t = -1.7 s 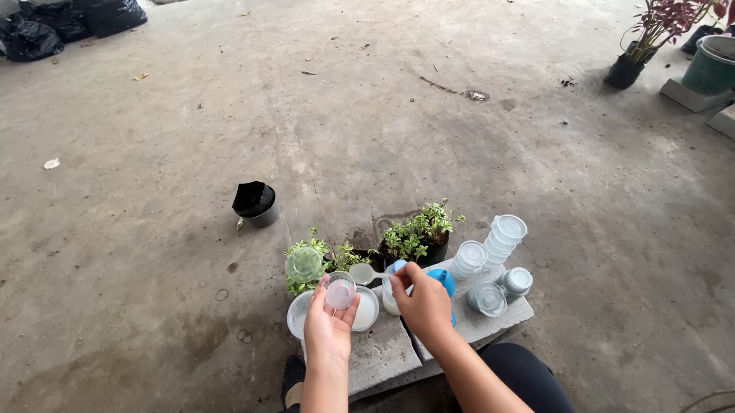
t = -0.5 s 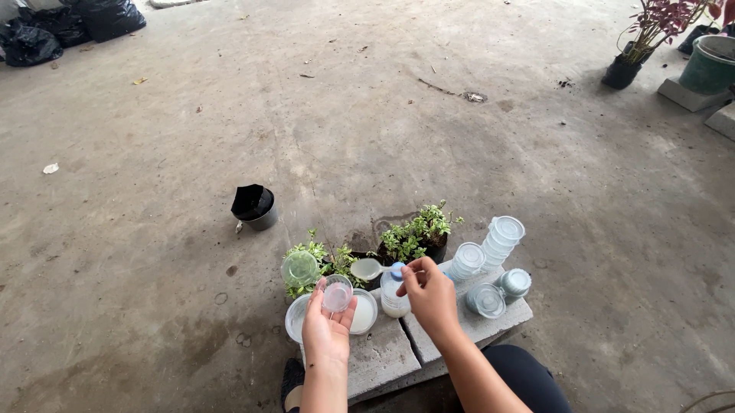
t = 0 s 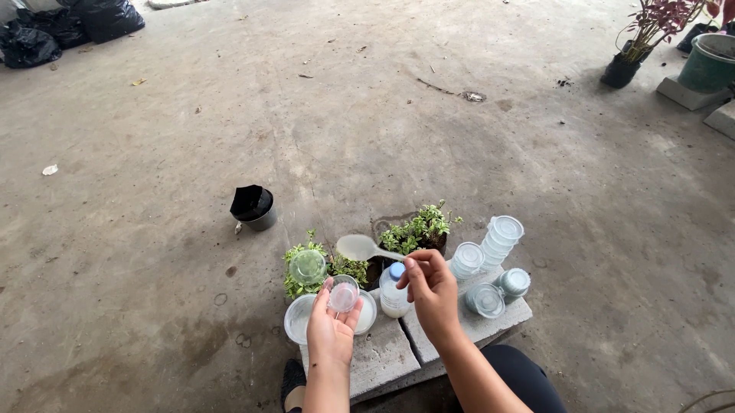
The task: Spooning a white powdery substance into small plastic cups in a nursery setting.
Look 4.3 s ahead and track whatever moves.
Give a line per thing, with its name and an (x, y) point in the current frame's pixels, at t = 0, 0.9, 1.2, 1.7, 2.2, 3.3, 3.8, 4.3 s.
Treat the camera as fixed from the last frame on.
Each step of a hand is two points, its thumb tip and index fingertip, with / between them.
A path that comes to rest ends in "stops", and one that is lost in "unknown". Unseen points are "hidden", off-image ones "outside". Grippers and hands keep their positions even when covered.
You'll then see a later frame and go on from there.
translucent white plastic spoon: (373, 251) (371, 287) (364, 314) (372, 284) (383, 249) (370, 291) (368, 307) (376, 274)
right hand: (408, 262)/(405, 264) (383, 286)/(389, 290) (369, 315)/(373, 318) (393, 279)/(392, 287) (419, 252)/(413, 255) (380, 287)/(385, 291) (375, 303)/(380, 307) (400, 269)/(396, 275)

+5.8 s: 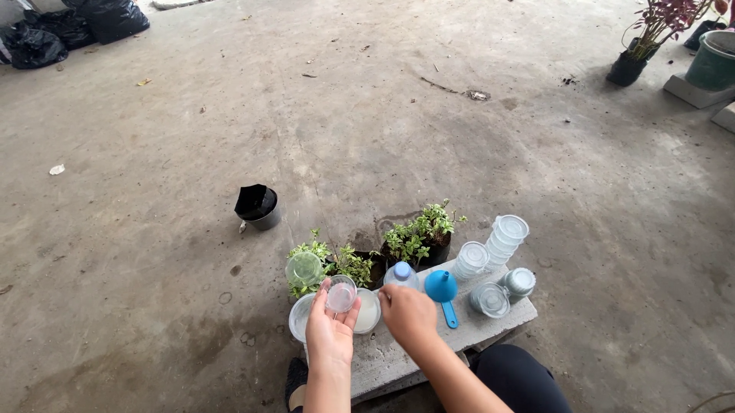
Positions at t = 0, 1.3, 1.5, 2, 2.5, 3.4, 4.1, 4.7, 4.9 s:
small clear plastic cup with hinged lid: (340, 294) (343, 294) (342, 295) (331, 297) (322, 303) (328, 303) (334, 297) (345, 290) (345, 291)
translucent white plastic spoon: (374, 294) (370, 266) (364, 273) (369, 274) (369, 312) (375, 259) (377, 269) (373, 306) (379, 292)
left hand: (322, 290)/(328, 281) (324, 290)/(330, 281) (322, 292)/(328, 281) (312, 295)/(319, 285) (303, 300)/(310, 289) (308, 302)/(316, 291) (315, 296)/(321, 283) (325, 290)/(332, 278) (326, 289)/(332, 278)
right hand: (382, 294)/(383, 295) (404, 267)/(395, 264) (394, 273)/(385, 270) (399, 275)/(399, 282) (376, 312)/(382, 317) (410, 259)/(402, 266) (401, 267)/(401, 274) (379, 304)/(387, 311) (387, 293)/(392, 300)

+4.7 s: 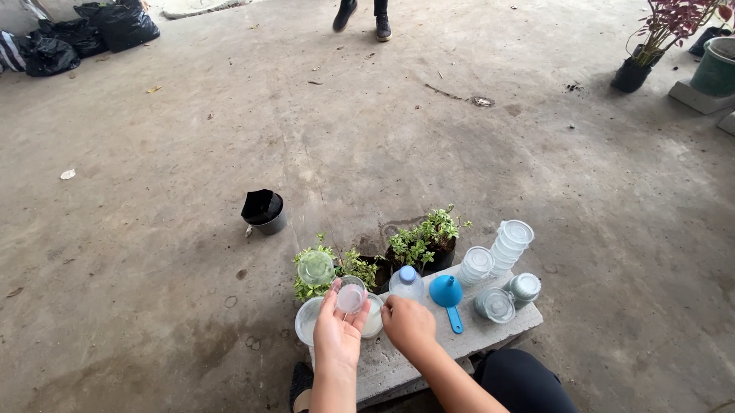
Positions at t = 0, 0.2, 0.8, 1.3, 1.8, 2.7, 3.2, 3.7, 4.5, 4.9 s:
small clear plastic cup with hinged lid: (350, 294) (351, 294) (343, 297) (349, 297) (339, 300) (334, 300) (352, 297) (354, 302) (345, 306) (342, 302)
translucent white plastic spoon: (378, 310) (384, 296) (393, 264) (369, 277) (380, 291) (391, 279) (391, 264) (376, 281) (379, 301) (383, 296)
left hand: (331, 293)/(338, 281) (332, 292)/(338, 282) (325, 297)/(331, 285) (331, 293)/(335, 285) (320, 298)/(326, 286) (314, 298)/(320, 287) (334, 293)/(340, 280) (337, 295)/(343, 282) (325, 302)/(332, 289) (322, 300)/(328, 286)
right hand: (384, 308)/(391, 315) (392, 296)/(397, 304) (427, 261)/(421, 270) (395, 277)/(392, 277) (392, 287)/(400, 295) (423, 273)/(414, 283) (426, 258)/(420, 268) (405, 278)/(399, 276) (386, 294)/(392, 302) (393, 292)/(397, 302)

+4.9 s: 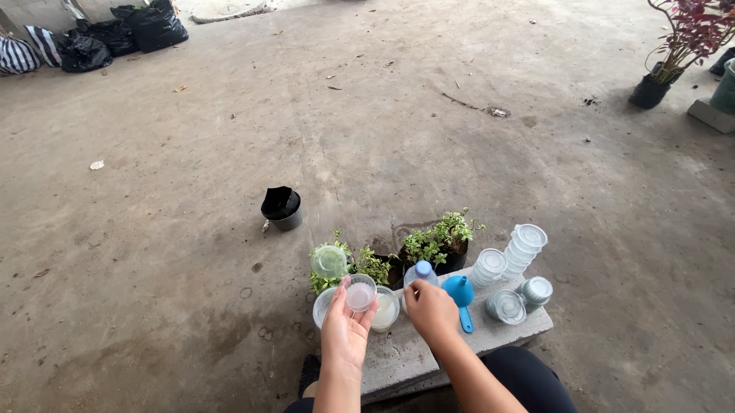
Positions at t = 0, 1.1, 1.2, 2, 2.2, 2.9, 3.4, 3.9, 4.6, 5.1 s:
small clear plastic cup with hinged lid: (359, 293) (376, 288) (376, 288) (367, 289) (364, 289) (363, 288) (365, 290) (369, 292) (366, 291) (358, 290)
translucent white plastic spoon: (397, 291) (394, 257) (388, 260) (383, 266) (383, 267) (389, 302) (407, 266) (390, 264) (381, 266) (392, 270)
left hand: (341, 289)/(347, 277) (362, 284)/(364, 272) (362, 284)/(363, 273) (353, 285)/(354, 278) (350, 287)/(351, 276) (348, 287)/(350, 275) (348, 285)/(349, 277) (353, 286)/(354, 277) (349, 286)/(351, 277) (341, 286)/(341, 277)
right hand: (408, 287)/(411, 297) (429, 257)/(421, 264) (420, 259)/(414, 266) (415, 261)/(408, 264) (415, 262)/(407, 264) (395, 300)/(399, 307) (437, 264)/(428, 269) (425, 260)/(416, 261) (417, 260)/(406, 261) (422, 265)/(419, 269)

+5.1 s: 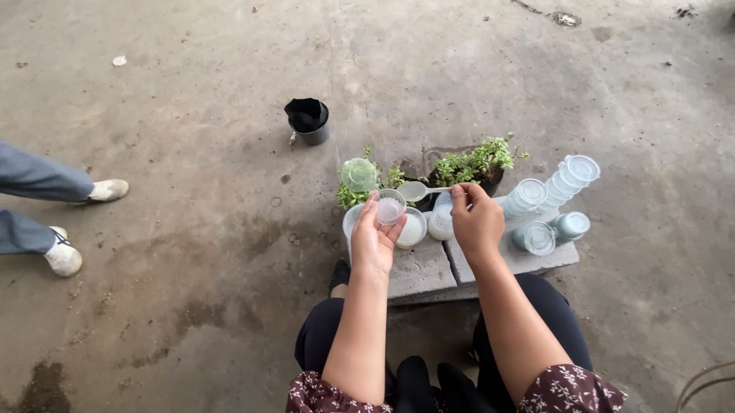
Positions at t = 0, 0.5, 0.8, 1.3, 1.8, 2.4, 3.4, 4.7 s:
small clear plastic cup with hinged lid: (389, 206) (376, 208) (379, 208) (397, 212) (387, 219) (389, 219) (391, 221) (397, 224)
translucent white plastic spoon: (426, 190) (411, 215) (418, 210) (426, 184) (413, 203) (427, 213) (438, 266) (426, 263)
left hand: (374, 201)/(373, 192) (362, 203)/(362, 194) (364, 203)/(365, 194) (383, 206)/(382, 197) (373, 211)/(373, 201) (374, 212)/(375, 204) (379, 216)/(378, 207) (384, 218)/(384, 209)
right hand: (458, 188)/(455, 192) (414, 210)/(416, 212) (433, 204)/(435, 208) (463, 180)/(456, 179) (444, 197)/(440, 196) (439, 192)/(441, 184) (421, 276)/(416, 275) (635, 323)/(547, 287)

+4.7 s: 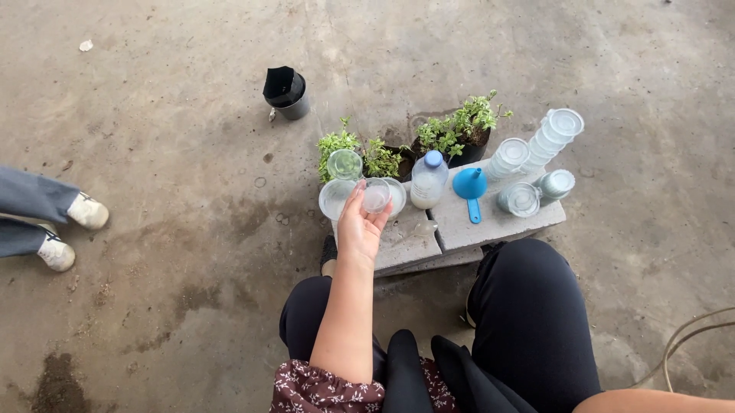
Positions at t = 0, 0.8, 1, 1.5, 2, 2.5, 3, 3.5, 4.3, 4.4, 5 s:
small clear plastic cup with hinged lid: (374, 195) (374, 193) (369, 194) (359, 193) (354, 184) (354, 183) (361, 184) (373, 184) (374, 183) (372, 183) (356, 183)
orange plastic spoon: hidden (436, 199) (423, 175) (416, 157) (398, 191) (401, 199) (419, 163) (404, 155) (399, 167) (400, 164) (392, 197)
left hand: (360, 190)/(360, 181) (359, 188)/(360, 179) (354, 189)/(353, 180) (342, 189)/(343, 179) (333, 181)/(336, 171) (332, 180)/(333, 170) (340, 182)/(342, 172) (353, 180)/(355, 169) (353, 178)/(355, 167) (351, 179)/(354, 169) (335, 181)/(338, 169)
right hand: (601, 280)/(509, 250) (427, 192)/(422, 179) (420, 181)/(417, 163) (422, 146)/(419, 144) (406, 187)/(402, 186) (412, 195)/(405, 195) (447, 161)/(435, 158) (436, 153)/(425, 148) (415, 161)/(404, 160) (426, 154)/(411, 155) (398, 192)/(394, 191)

